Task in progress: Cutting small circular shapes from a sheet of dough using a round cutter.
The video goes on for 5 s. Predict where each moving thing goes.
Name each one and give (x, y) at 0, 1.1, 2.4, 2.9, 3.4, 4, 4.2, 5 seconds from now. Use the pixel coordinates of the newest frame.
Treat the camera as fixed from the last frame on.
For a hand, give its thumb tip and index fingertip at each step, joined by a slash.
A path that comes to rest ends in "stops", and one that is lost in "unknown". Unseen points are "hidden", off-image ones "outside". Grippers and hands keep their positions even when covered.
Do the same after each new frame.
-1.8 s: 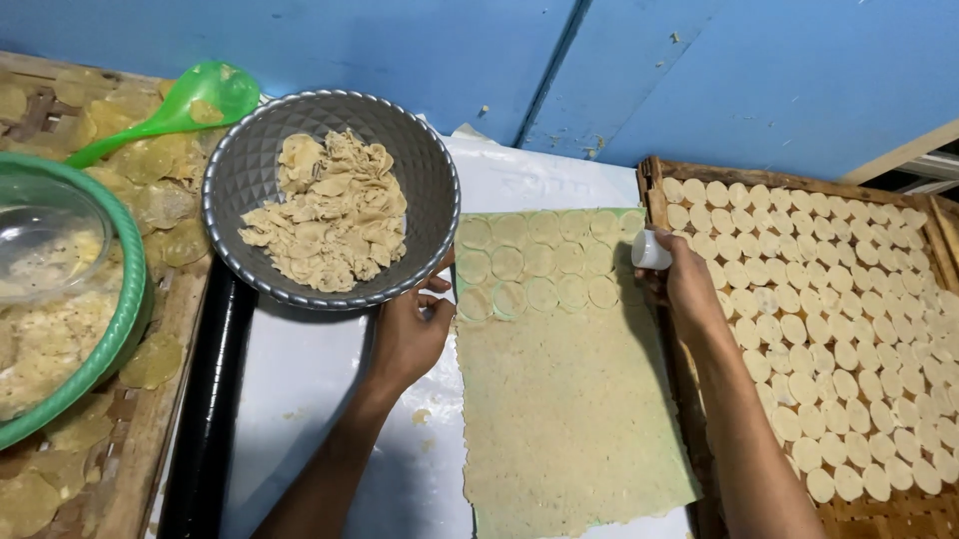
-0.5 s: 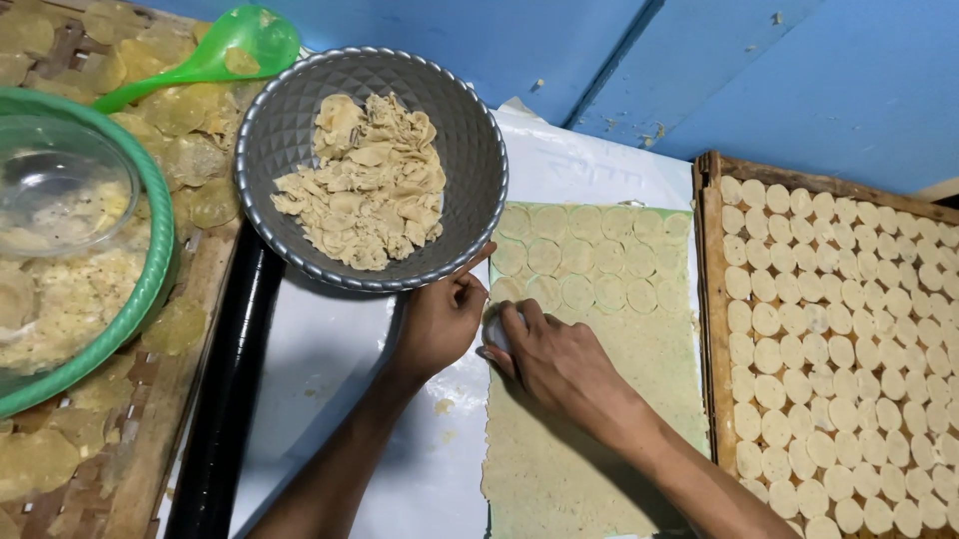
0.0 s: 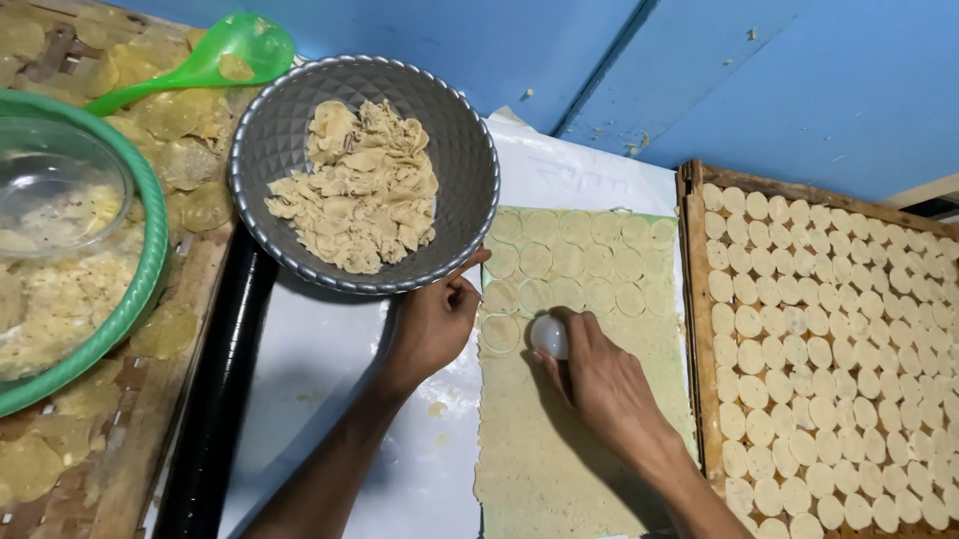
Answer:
small white round plastic cutter: (548, 335) (530, 328) (567, 326) (610, 320) (604, 326) (604, 324) (604, 323) (639, 329)
left hand: (469, 292)/(487, 249) (466, 292)/(487, 258) (464, 290)/(489, 261) (464, 291)/(491, 264) stops
right hand: (542, 352)/(554, 317) (516, 346)/(530, 316) (550, 341)/(562, 315) (597, 342)/(610, 309) (594, 336)/(604, 312) (595, 338)/(597, 319) (597, 337)/(598, 317) (632, 343)/(643, 316)

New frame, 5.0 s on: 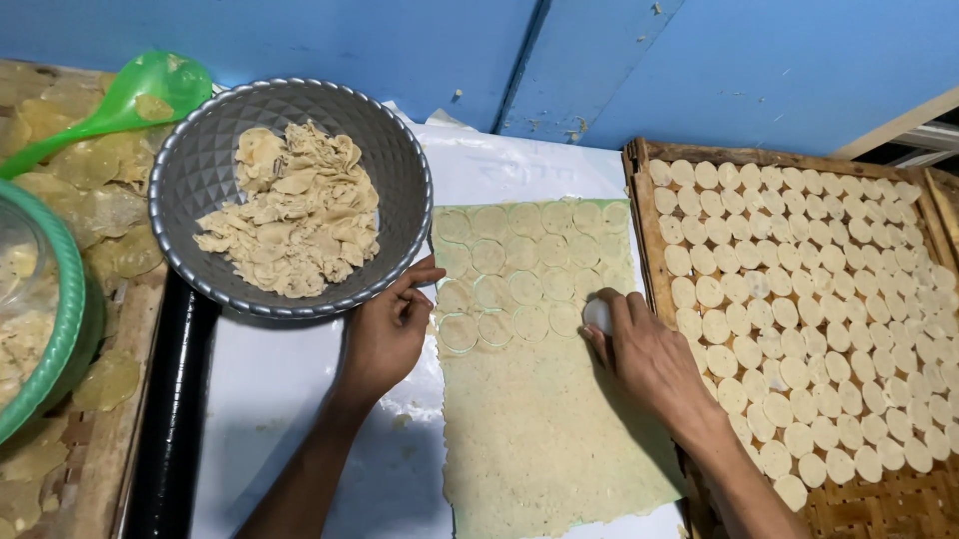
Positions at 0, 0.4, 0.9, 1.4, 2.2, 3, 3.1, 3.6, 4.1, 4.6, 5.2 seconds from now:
small white round plastic cutter: (598, 314) (593, 311) (595, 316) (646, 322) (624, 311) (469, 379) (464, 375) (453, 368) (466, 370) (497, 368) (494, 363)
right hand: (591, 329)/(601, 301) (586, 323)/(593, 308) (588, 326)/(594, 312) (641, 338)/(657, 315) (613, 322)/(639, 318) (456, 400)/(472, 364) (450, 397)/(465, 365) (436, 389)/(460, 359) (456, 384)/(471, 357) (484, 385)/(503, 347) (473, 382)/(490, 351)

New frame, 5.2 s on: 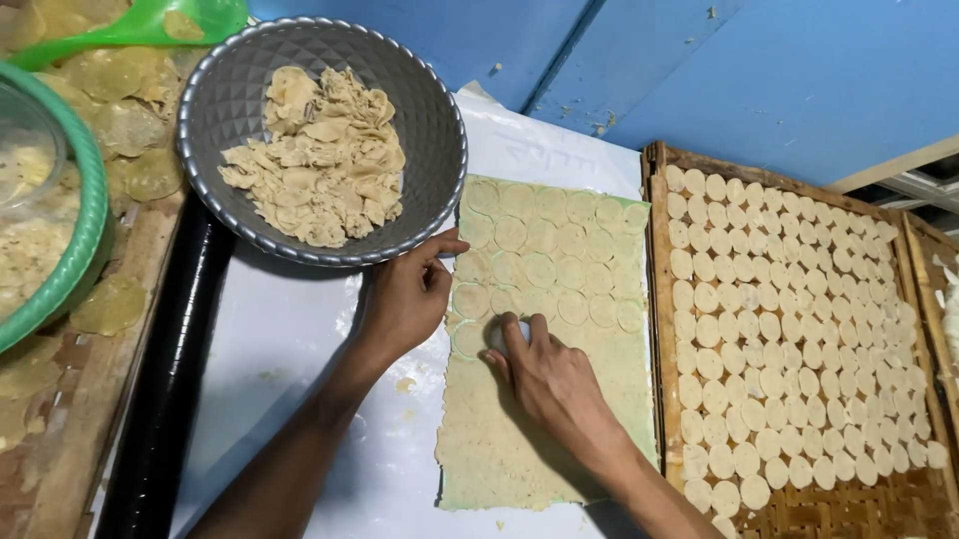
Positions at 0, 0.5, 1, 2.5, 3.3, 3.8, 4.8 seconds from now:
small white round plastic cutter: (506, 335) (533, 330) (542, 336) (579, 332) (594, 346) (595, 349) (596, 330)
left hand: (434, 268)/(464, 248) (435, 268)/(464, 250) (435, 268)/(466, 249) (438, 268)/(467, 249) (454, 266)/(458, 223) (461, 263)/(462, 264) (441, 240)/(441, 235)
right hand: (485, 352)/(503, 324) (531, 339)/(540, 317) (526, 345)/(548, 321) (561, 338)/(582, 328) (590, 350)/(599, 335) (591, 353)/(599, 333) (584, 335)/(595, 319)

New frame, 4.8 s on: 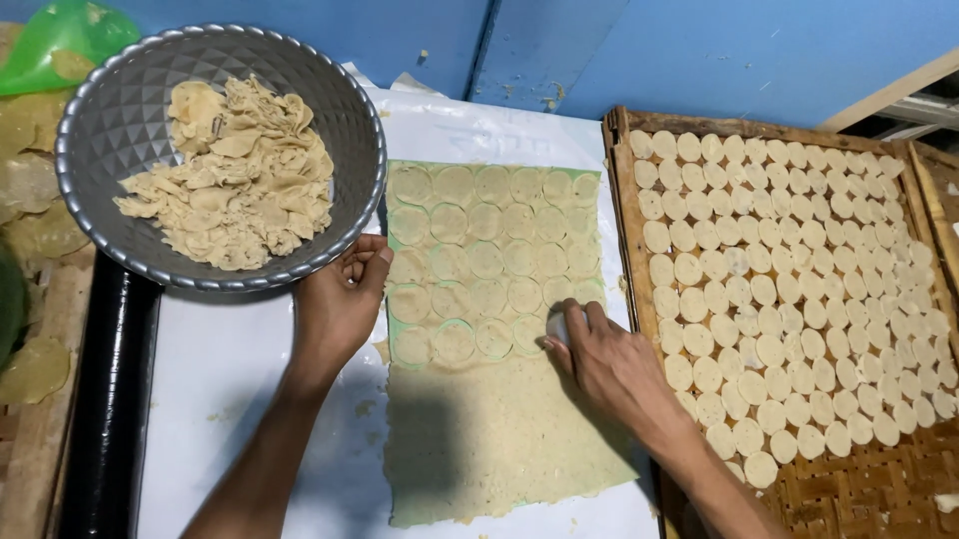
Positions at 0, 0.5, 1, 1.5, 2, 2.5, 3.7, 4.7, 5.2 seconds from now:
small white round plastic cutter: (560, 325) (564, 320) (611, 329) (599, 324) (579, 526) (561, 514) (415, 349) (461, 352) (457, 340)
dough sheet on green board: (503, 328) (503, 328) (503, 328) (503, 328) (499, 328) (509, 297) (508, 287) stops
right hand: (545, 332)/(560, 313) (554, 331)/(561, 308) (600, 348)/(618, 316) (592, 336)/(607, 315) outside/(540, 504) (540, 531)/(547, 476) (401, 376)/(417, 344) (442, 373)/(469, 337) (433, 363)/(452, 335)

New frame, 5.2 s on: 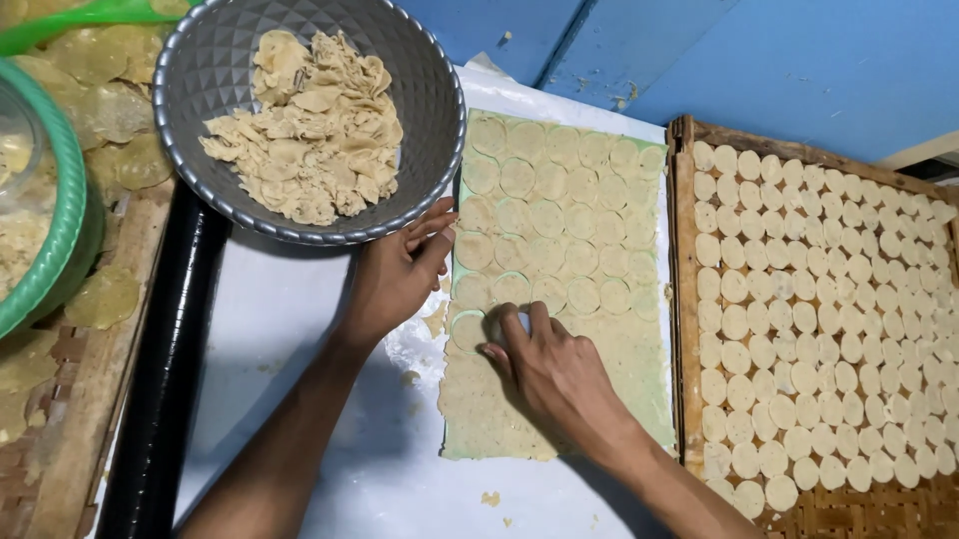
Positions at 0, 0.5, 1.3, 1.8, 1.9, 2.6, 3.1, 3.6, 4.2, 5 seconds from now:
small white round plastic cutter: (509, 325) (511, 328) (563, 339) (556, 330) (555, 332) (556, 336) (595, 333) (589, 323) (602, 323) (616, 319)
left hand: (449, 234)/(449, 206) (455, 249)/(459, 236) (457, 268)/(463, 253) (464, 272)/(466, 250) (456, 275)/(467, 253) (455, 278)/(467, 252) (464, 257)/(465, 240) (459, 260)/(462, 237) (458, 255)/(454, 225) (452, 244)/(447, 228)
right hand: (484, 345)/(504, 320) (489, 350)/(507, 321) (541, 360)/(571, 331) (536, 346)/(556, 332) (538, 350)/(553, 324) (544, 349)/(554, 322) (579, 348)/(601, 316) (576, 335)/(584, 314) (599, 343)/(605, 314) (602, 323)/(620, 319)

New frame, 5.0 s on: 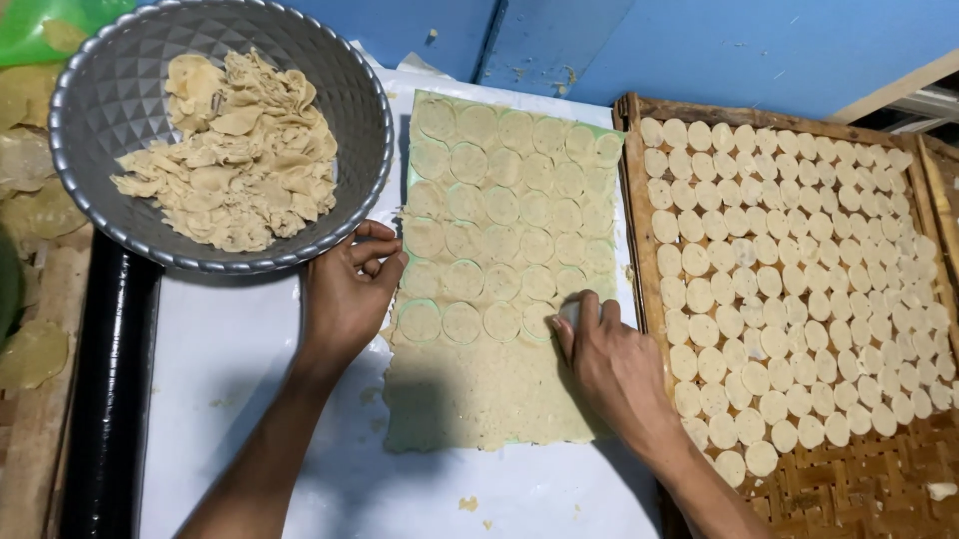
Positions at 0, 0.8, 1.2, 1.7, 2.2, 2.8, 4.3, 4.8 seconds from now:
small white round plastic cutter: (574, 314) (623, 320) (610, 328) (606, 320) (616, 425) (559, 431) (501, 353) (470, 351)
left hand: (395, 257)/(389, 241) (393, 263)/(387, 244) (398, 258)/(389, 254) (395, 259)/(387, 243) (392, 257)/(396, 265) (392, 265)/(398, 237) stops
right hand: (559, 320)/(578, 314) (612, 336)/(626, 315) (597, 342)/(618, 321) (591, 334)/(615, 321) (609, 428)/(600, 413) (542, 440)/(558, 411) (488, 372)/(508, 337) (446, 364)/(486, 345)

